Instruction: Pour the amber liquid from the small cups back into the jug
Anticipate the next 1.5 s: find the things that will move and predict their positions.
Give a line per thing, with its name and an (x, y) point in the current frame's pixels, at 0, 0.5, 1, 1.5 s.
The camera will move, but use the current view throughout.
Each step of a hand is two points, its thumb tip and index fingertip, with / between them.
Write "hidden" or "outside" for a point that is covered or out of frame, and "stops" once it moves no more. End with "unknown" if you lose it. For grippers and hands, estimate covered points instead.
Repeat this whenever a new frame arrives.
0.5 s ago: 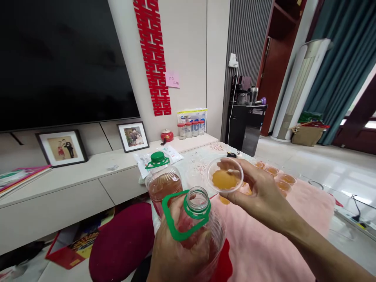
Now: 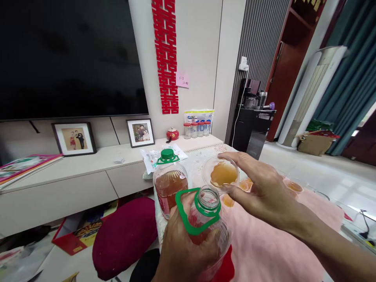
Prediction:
small clear plastic cup: (222, 174) (219, 174) (218, 176) (215, 180)

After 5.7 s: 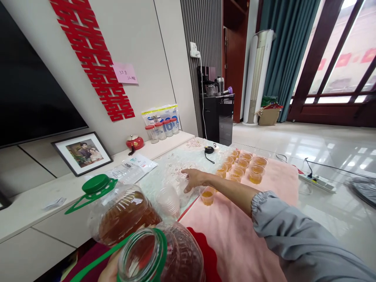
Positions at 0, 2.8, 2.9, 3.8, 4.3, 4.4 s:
small clear plastic cup: (207, 197) (210, 197) (210, 197) (165, 201) (156, 206) (155, 207)
right hand: (180, 183)/(180, 178) (203, 198)/(205, 191) (203, 200)/(205, 191) (173, 209)/(146, 186) (178, 205)/(136, 195) (181, 204)/(134, 195)

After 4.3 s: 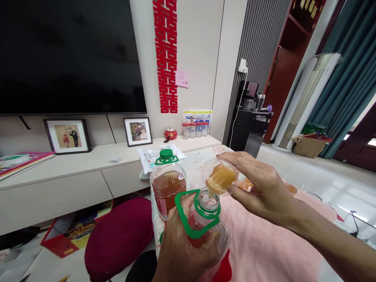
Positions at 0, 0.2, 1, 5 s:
left hand: (208, 224)/(207, 199) (206, 226)/(208, 203) (207, 223)/(212, 207) (205, 226)/(203, 201)
right hand: (233, 181)/(217, 163) (235, 181)/(217, 163) (234, 175)/(215, 160) (240, 193)/(243, 175)

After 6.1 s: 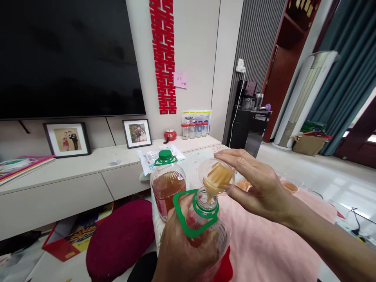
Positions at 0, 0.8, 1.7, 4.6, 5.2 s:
small clear plastic cup: (217, 175) (214, 179) (206, 183) hidden hidden
small clear plastic cup: hidden hidden hidden (236, 192) (232, 178)
right hand: (227, 180)/(215, 160) (226, 180)/(209, 164) (217, 185)/(199, 177) (234, 187)/(236, 186) (228, 184)/(229, 169)

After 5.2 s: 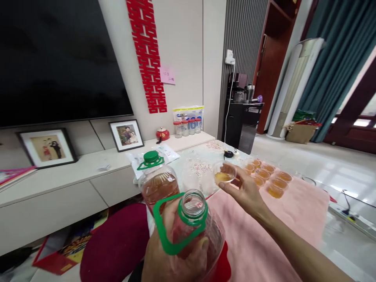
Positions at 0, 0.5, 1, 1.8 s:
small clear plastic cup: (224, 175) (207, 172) (202, 174) (199, 178)
left hand: (198, 229)/(186, 197) (197, 231)/(198, 220) (197, 233)/(197, 222) (197, 233)/(196, 227)
right hand: (220, 182)/(222, 165) (210, 180)/(203, 157) (215, 179)/(199, 158) (214, 176)/(197, 160)

